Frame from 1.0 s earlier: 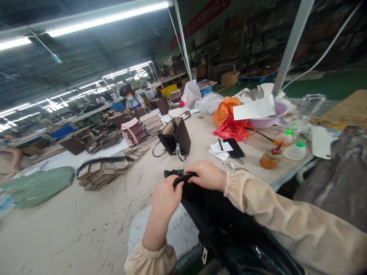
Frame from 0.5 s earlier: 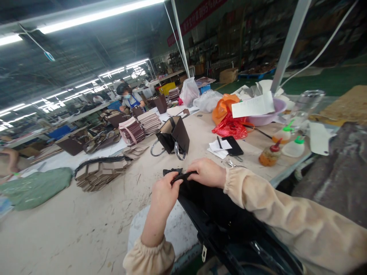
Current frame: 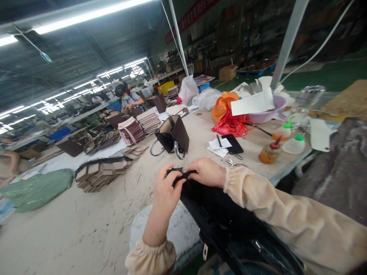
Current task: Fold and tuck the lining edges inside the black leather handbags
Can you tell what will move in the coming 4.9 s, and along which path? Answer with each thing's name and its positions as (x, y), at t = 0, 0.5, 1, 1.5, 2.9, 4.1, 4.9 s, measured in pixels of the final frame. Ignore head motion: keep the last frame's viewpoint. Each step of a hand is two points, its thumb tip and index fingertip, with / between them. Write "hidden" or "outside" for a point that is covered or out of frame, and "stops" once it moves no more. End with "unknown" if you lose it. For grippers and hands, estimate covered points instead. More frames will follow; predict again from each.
right hand: (189, 176)/(184, 176) (190, 174)/(187, 174) (191, 175)/(186, 174) (191, 173)/(188, 175) (192, 171)/(192, 173) (190, 174)/(190, 176) (187, 177)/(188, 176)

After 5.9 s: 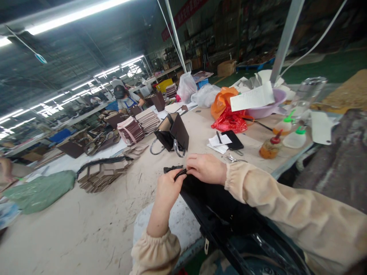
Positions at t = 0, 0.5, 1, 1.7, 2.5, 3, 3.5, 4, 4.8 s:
black leather handbag: (225, 215) (225, 216) (226, 216) (227, 214) (228, 213) (226, 214) (227, 217) (232, 216) (232, 203)
left hand: (184, 174)/(186, 170) (184, 174)/(186, 169) (183, 174)/(185, 169) (185, 172)/(185, 170) (188, 171)/(187, 170) (185, 173)/(184, 174) (189, 171)/(188, 175) (190, 172)/(187, 172) (196, 164)/(193, 167)
right hand: (189, 171)/(190, 172) (188, 170)/(190, 170) (188, 169)/(189, 169) (190, 168)/(189, 164) (192, 169)/(191, 170) (190, 169)/(191, 170) (194, 171)/(195, 168) (211, 176)/(200, 167) (215, 165)/(206, 165)

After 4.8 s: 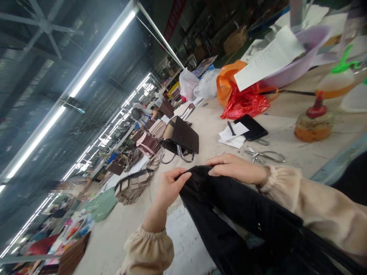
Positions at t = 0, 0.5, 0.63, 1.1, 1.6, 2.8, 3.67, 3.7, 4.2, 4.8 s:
black leather handbag: (244, 225) (242, 223) (242, 223) (239, 222) (237, 224) (237, 221) (236, 218) (235, 218) (236, 224) (239, 254)
left hand: (190, 174)/(190, 177) (190, 173)/(191, 176) (192, 172)/(195, 174) (190, 171)/(191, 175) (189, 177)/(190, 179) (188, 184)/(188, 178) (189, 177)/(181, 181) (189, 178)/(182, 182) (183, 186)/(188, 179) (175, 209)/(183, 202)
right hand: (211, 173)/(203, 174) (211, 171)/(202, 173) (211, 173)/(201, 174) (209, 175)/(201, 177) (209, 173)/(202, 175) (212, 169)/(206, 171) (211, 169)/(206, 172) (211, 169)/(206, 172) (210, 171)/(207, 168) (280, 242)/(252, 212)

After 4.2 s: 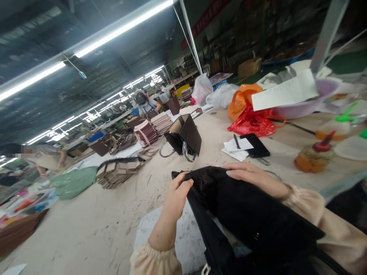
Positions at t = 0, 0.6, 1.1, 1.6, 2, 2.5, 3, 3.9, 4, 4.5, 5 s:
black leather handbag: (244, 228) (243, 256) outside (238, 272) (238, 272) (237, 274) (235, 251) (233, 241) stops
left hand: (192, 181)/(196, 176) (180, 201)/(187, 196) (175, 235)/(182, 219) (179, 221)/(185, 206) (179, 218)/(186, 203) (180, 218)/(185, 205) (180, 203)/(184, 197) (183, 203)/(183, 197) (182, 203)/(183, 197) (184, 200)/(185, 193) (177, 204)/(180, 195)
right hand: (227, 172)/(218, 170) (287, 250)/(265, 218) (191, 245)/(195, 225) (188, 218)/(194, 223) (192, 229)/(203, 231) (194, 232)/(205, 234) (187, 208)/(198, 212) (191, 203)/(196, 209) (191, 203)/(196, 209) (191, 204)/(196, 210) (193, 204)/(199, 211)

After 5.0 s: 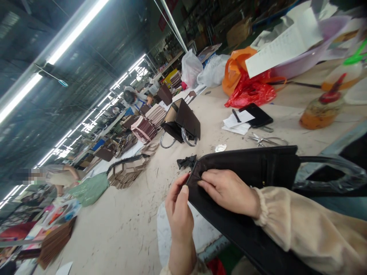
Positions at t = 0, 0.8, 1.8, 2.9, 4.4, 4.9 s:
black leather handbag: (248, 206) (250, 223) (262, 231) (255, 226) stops
left hand: (185, 186)/(187, 178) (180, 195)/(189, 181) (192, 204)/(195, 183) (188, 199)/(192, 194) (189, 192)/(192, 191) (184, 189)/(191, 197)
right hand: (201, 183)/(208, 188) (196, 194)/(195, 179) (203, 200)/(203, 179) (198, 200)/(201, 182) (203, 195)/(198, 179) (199, 191)/(190, 191)

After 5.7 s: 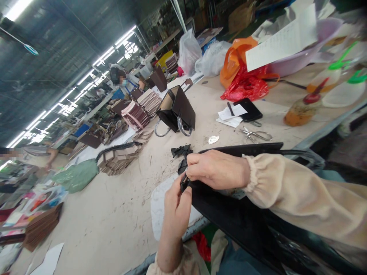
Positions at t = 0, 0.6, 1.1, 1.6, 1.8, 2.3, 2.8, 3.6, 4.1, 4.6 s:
left hand: (187, 187)/(190, 173) (187, 188)/(189, 173) (186, 186)/(188, 173) (184, 187)/(187, 178) (183, 187)/(187, 179) (185, 184)/(189, 179) (186, 181)/(189, 180) (189, 181)/(190, 181) (187, 181)/(189, 184) (190, 176)/(189, 173)
right hand: (194, 176)/(197, 180) (195, 180)/(193, 181) (189, 176)/(191, 176) (187, 177)/(189, 174) (189, 177)/(185, 169) (195, 168)/(187, 157) (197, 185)/(199, 173) (199, 179)/(198, 178) (195, 179)/(198, 178) (193, 176)/(197, 179)

